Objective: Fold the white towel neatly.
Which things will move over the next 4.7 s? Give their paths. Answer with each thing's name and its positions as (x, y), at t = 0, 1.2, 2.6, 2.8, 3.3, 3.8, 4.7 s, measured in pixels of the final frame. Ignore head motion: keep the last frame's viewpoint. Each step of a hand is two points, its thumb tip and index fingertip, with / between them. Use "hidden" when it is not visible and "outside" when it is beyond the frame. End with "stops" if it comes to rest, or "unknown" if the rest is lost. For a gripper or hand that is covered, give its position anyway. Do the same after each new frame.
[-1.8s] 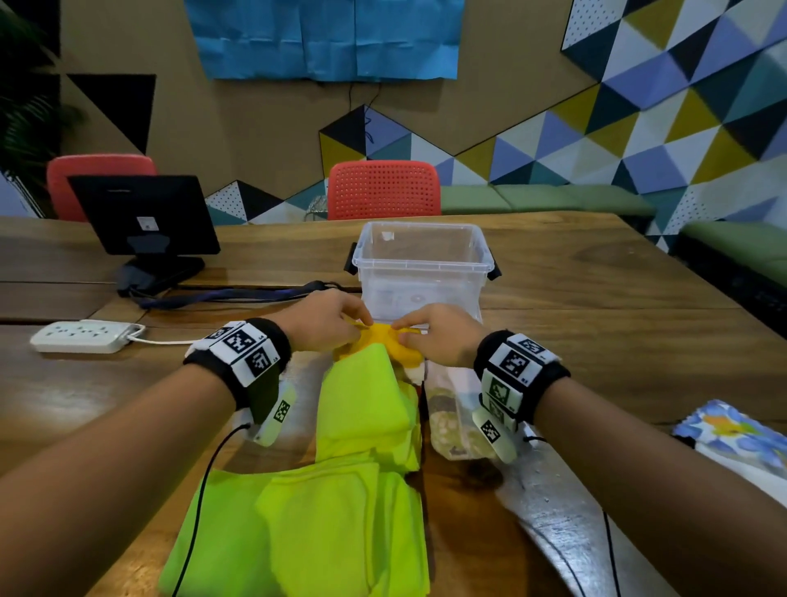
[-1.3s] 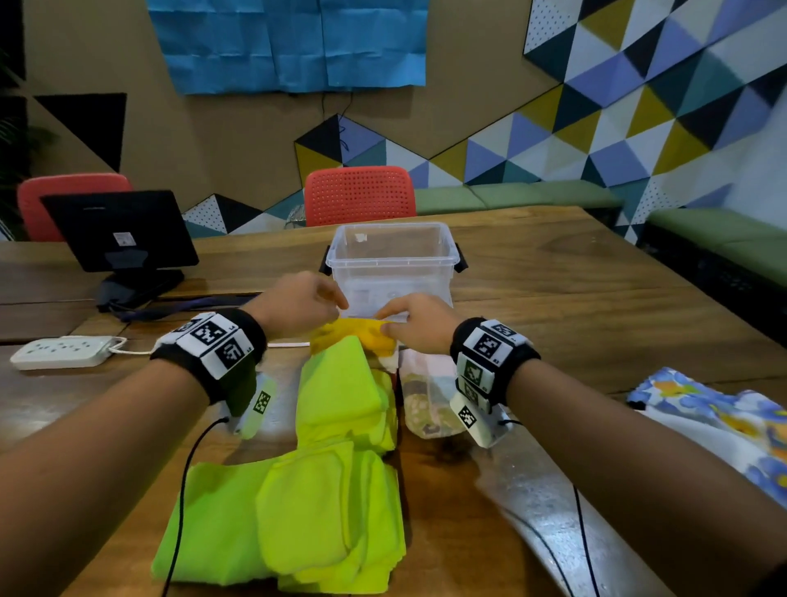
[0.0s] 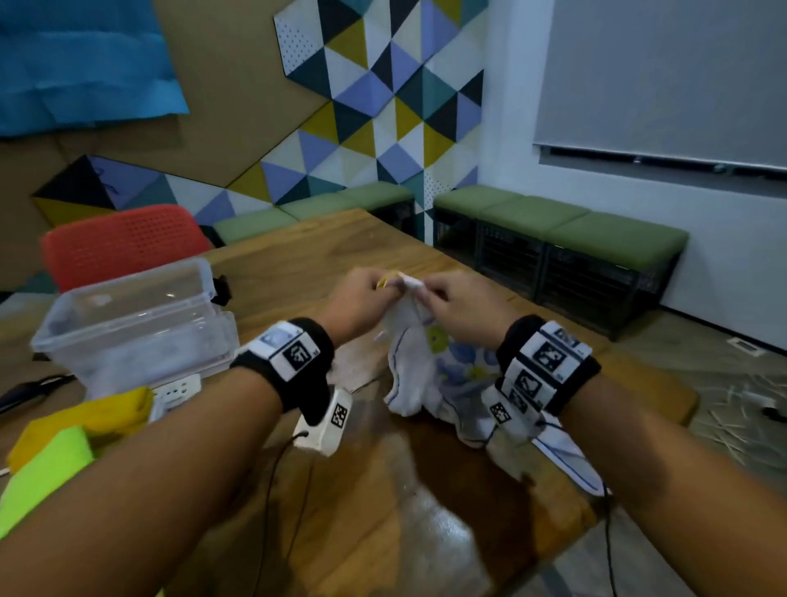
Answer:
floral cloth with white back: (437, 363) (278, 185) (303, 273) (324, 254) (328, 266) (324, 284) (314, 326)
left hand: (401, 284)/(401, 305) (245, 22)/(213, 42) (213, 253)/(209, 248) (198, 233)/(181, 246) (170, 260)/(173, 260) (162, 255)/(164, 249) (301, 252)/(297, 252)
right hand: (413, 289)/(426, 317) (286, 73)/(293, 97) (411, 162)/(411, 150) (434, 163)/(435, 153) (449, 191)/(447, 194) (459, 207)/(468, 208) (303, 246)/(291, 256)

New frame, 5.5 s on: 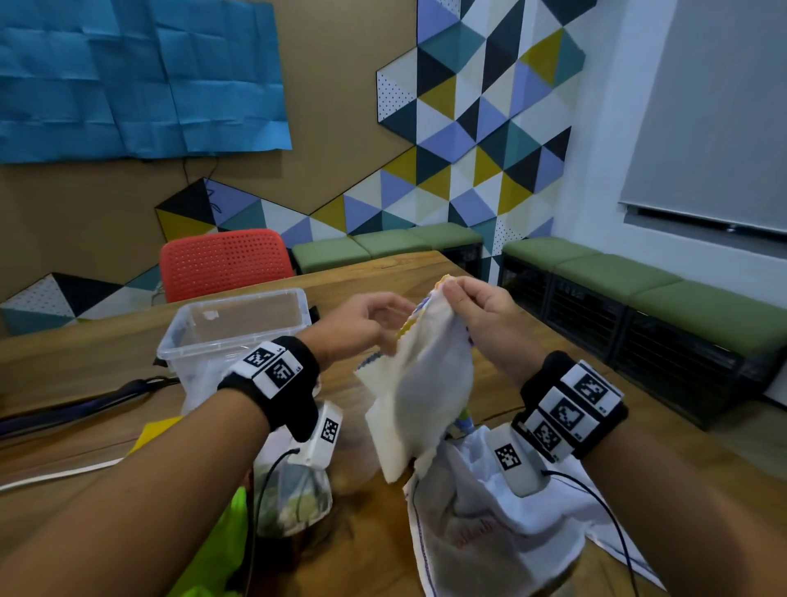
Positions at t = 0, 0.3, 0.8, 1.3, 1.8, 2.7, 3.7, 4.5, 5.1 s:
floral cloth with white back: (421, 375) (434, 379) (413, 299) (408, 339) (400, 342) (411, 547) (406, 481) (428, 488) (435, 549)
left hand: (393, 360)/(416, 320) (403, 406)/(419, 365) (344, 249)/(346, 256) (335, 238)/(327, 249) (331, 257)/(331, 265) (369, 409)/(368, 414) (340, 392)/(344, 397) (343, 408)/(349, 406) (374, 420)/(383, 426)
right hand: (448, 282)/(430, 297) (474, 270)/(456, 284) (521, 233)/(512, 249) (531, 232)/(523, 255) (506, 270)/(500, 293) (471, 477)/(481, 471) (478, 502)/(490, 498) (525, 508)/(514, 479) (525, 543)/(522, 498)

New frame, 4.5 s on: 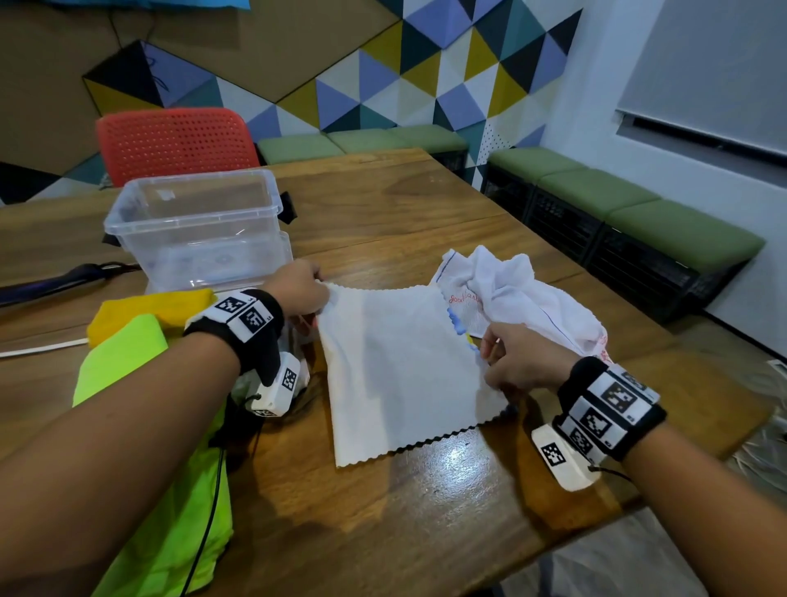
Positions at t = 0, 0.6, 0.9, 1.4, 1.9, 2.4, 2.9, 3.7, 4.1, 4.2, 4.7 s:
floral cloth with white back: (403, 367) (408, 416) (437, 432) (440, 469) (443, 470) (443, 470) (447, 469) (438, 452) (436, 442) (432, 447) (436, 467)
left hand: (320, 294)/(326, 293) (352, 304)/(361, 310) (431, 339)/(448, 321) (385, 375)/(388, 371) (379, 387)/(392, 366) (379, 377)/(378, 364) (379, 367)/(378, 361) (357, 372)/(351, 351) (431, 546)/(443, 450) (423, 572)/(438, 447) outside/(402, 498)
right hand: (493, 382)/(486, 358) (491, 410)/(492, 374) (520, 412)/(491, 367) (515, 397)/(516, 381) (532, 385)/(530, 376) (527, 381)/(518, 381) (531, 371)/(513, 379) (495, 369)/(493, 352) (498, 513)/(466, 439) (508, 543)/(468, 439) (540, 586)/(511, 517)

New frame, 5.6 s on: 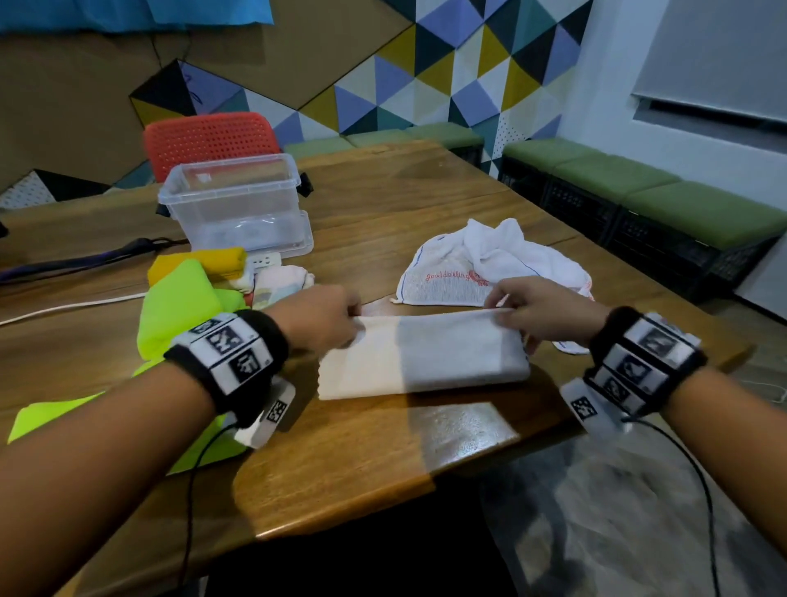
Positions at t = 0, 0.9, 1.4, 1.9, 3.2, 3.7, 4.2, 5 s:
floral cloth with white back: (424, 353) (416, 387) (414, 402) (421, 380) (426, 388) (421, 371) (416, 346) (420, 340)
left hand: (358, 328)/(356, 331) (365, 422)/(367, 387) (389, 553)/(397, 423) (403, 378)/(392, 392) (404, 417)/(408, 363) (383, 407)/(384, 394) (397, 389)/(393, 393) (416, 384)/(404, 358)
right hand: (497, 316)/(489, 315) (413, 499)/(407, 416) (450, 457)/(435, 443) (452, 370)/(463, 391) (465, 411)/(458, 354) (465, 422)/(449, 417) (460, 393)/(446, 395) (443, 397)/(445, 366)

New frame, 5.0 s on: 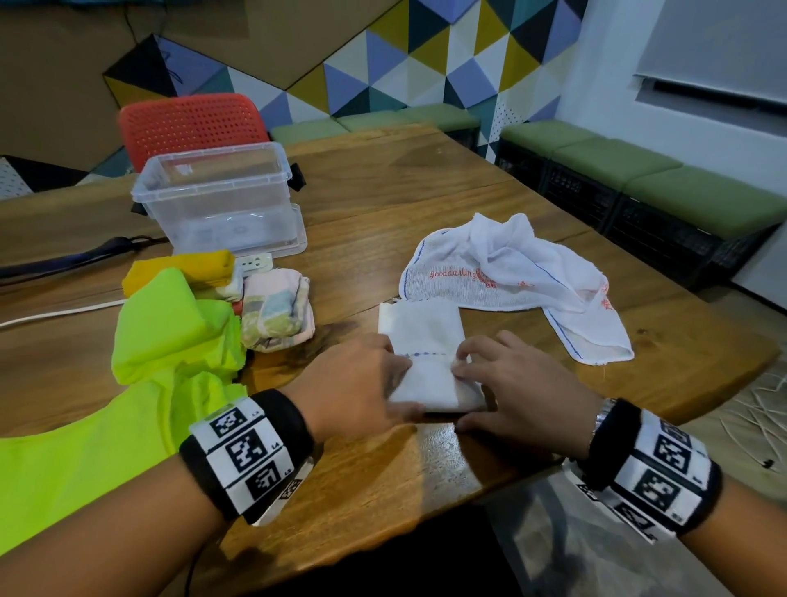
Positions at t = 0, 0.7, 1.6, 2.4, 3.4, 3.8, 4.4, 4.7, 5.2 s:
floral cloth with white back: (428, 357) (432, 371) (431, 374) (103, 198) (151, 257) (140, 243) (164, 238) stops
left hand: (426, 408)/(410, 374) (416, 365)/(396, 339) (418, 393)/(420, 332) (146, 217)/(152, 216) (172, 282)/(181, 260) (158, 260)/(175, 250) (147, 231)/(164, 223) (231, 186)/(240, 166) (434, 306)/(441, 283)
right hand: (455, 421)/(455, 383) (450, 363)/(465, 343) (446, 397)/(456, 354) (210, 205)/(209, 197) (206, 266)/(217, 257) (199, 239)/(211, 245) (209, 223)/(211, 232) (270, 222)/(265, 218) (471, 298)/(471, 299)

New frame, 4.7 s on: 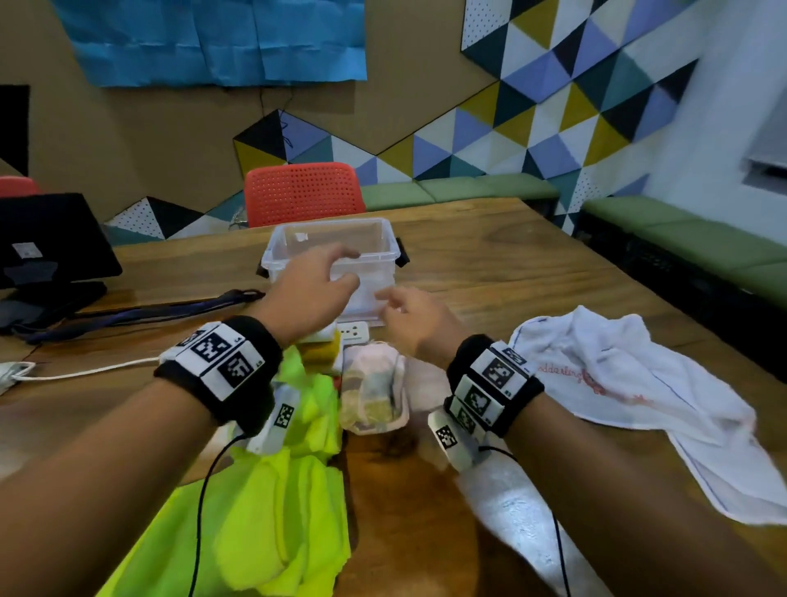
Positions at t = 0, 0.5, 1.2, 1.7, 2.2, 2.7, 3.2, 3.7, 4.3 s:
white towel with red lettering: (627, 382) (621, 374) (545, 325) (577, 242) (515, 358) (509, 367) (505, 357) (519, 289) (525, 243)
left hand: (362, 275)/(370, 254) (539, 410)/(545, 383) (561, 212)/(535, 219) (543, 71)/(544, 77) (503, 324)/(497, 313) (458, 249)/(465, 257) (441, 254)/(443, 231) (454, 180)/(451, 174) (464, 84)/(459, 78)
right hand: (387, 307)/(379, 299) (582, 407)/(578, 406) (647, 329)/(650, 330) outside (667, 301)/(646, 303) (631, 336)/(612, 325) (653, 298)/(649, 266) (725, 217)/(710, 190) (782, 137)/(767, 120)

